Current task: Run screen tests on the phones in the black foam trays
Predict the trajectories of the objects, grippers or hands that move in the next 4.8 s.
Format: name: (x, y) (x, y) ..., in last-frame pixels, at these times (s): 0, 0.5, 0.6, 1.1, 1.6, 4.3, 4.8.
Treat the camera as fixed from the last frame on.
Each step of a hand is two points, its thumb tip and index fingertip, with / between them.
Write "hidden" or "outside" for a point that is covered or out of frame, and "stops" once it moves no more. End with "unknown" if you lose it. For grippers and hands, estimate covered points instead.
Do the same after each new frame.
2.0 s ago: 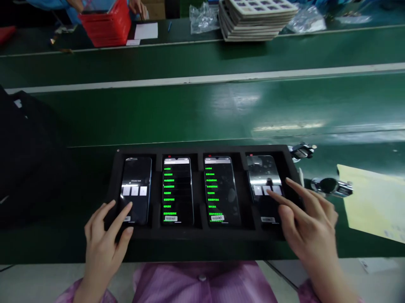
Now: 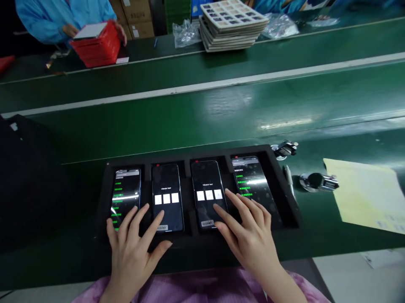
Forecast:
left hand: (164, 234)/(162, 214) (162, 233)/(162, 214) (162, 233)/(162, 214) (165, 233)/(163, 213) (165, 234)/(162, 213) (144, 191)/(155, 183) (109, 198)/(118, 183)
right hand: (218, 218)/(215, 207) (218, 218)/(215, 207) (218, 217)/(215, 206) (214, 209)/(211, 198) (259, 202)/(245, 193) unknown

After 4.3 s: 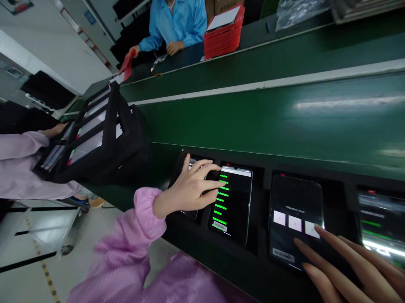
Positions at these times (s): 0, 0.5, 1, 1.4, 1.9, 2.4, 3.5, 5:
black foam tray with four phones: (272, 219) (272, 219) (272, 219) (272, 219) (272, 219) (272, 219) (272, 219) (276, 159)
left hand: (211, 185)/(222, 181) (179, 178)/(188, 169) (179, 181)/(186, 172) (195, 186)/(203, 175) (244, 189)/(256, 178) (267, 207)/(279, 200) (201, 172)/(210, 161) (185, 162)/(175, 147)

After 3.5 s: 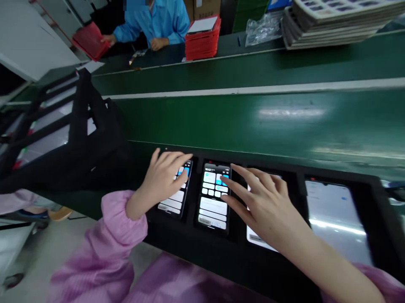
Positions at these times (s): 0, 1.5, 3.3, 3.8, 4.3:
black foam tray with four phones: (253, 206) (251, 155) (320, 123) stops
clear screen film with label: hidden (323, 229) (322, 241) (330, 228) (351, 193)
left hand: (185, 169)/(193, 159) (168, 161)/(156, 145) (285, 218)/(301, 232) (272, 194)/(281, 195) (245, 177)/(243, 175)
right hand: (226, 191)/(224, 178) (365, 205)/(398, 180) unknown

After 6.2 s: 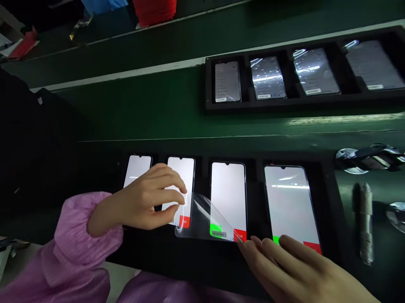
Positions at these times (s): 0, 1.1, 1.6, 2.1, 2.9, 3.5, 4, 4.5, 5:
clear screen film with label: (204, 219) (226, 206) (223, 200) (230, 201) stops
clear screen film with label: (180, 187) (180, 187) (180, 187) (149, 220) (165, 206) (175, 198) (180, 194) (184, 192) (184, 192)
clear screen film with label: (137, 171) (137, 171) (137, 171) (137, 171) (137, 171) (137, 171) (137, 171) (103, 208) (138, 190)
left hand: (175, 197)/(184, 205) (170, 174)/(172, 179) (154, 230)/(164, 231) (113, 206)/(116, 212) (131, 162)/(134, 158) (107, 227)/(108, 233) (81, 254)/(88, 263) (79, 197)/(81, 201) (113, 165)/(121, 163)

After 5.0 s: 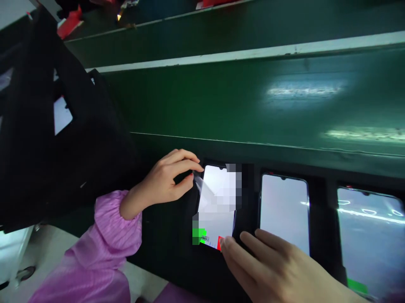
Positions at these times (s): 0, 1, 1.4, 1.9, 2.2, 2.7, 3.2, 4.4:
clear screen film with label: (211, 206) (234, 147) (228, 160) (221, 176) (219, 183) (220, 205) stops
left hand: (190, 172)/(202, 172) (178, 184)/(191, 183) (185, 202)/(203, 193) (187, 222)/(202, 209) (187, 247)/(202, 228) (182, 271)/(197, 251) (220, 276)/(249, 271) (239, 223)/(238, 196)
right hand: (235, 253)/(228, 253) (248, 151)/(253, 151) unknown

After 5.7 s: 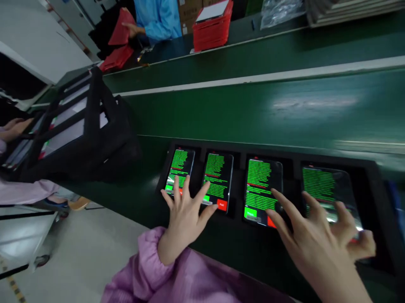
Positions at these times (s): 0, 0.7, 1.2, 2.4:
left hand: (206, 206)/(207, 186) (191, 211)/(187, 189) (201, 177)/(200, 164) (174, 189)/(171, 176)
right hand: (272, 217)/(271, 196) (286, 251)/(292, 222) (310, 205)/(305, 184) unknown

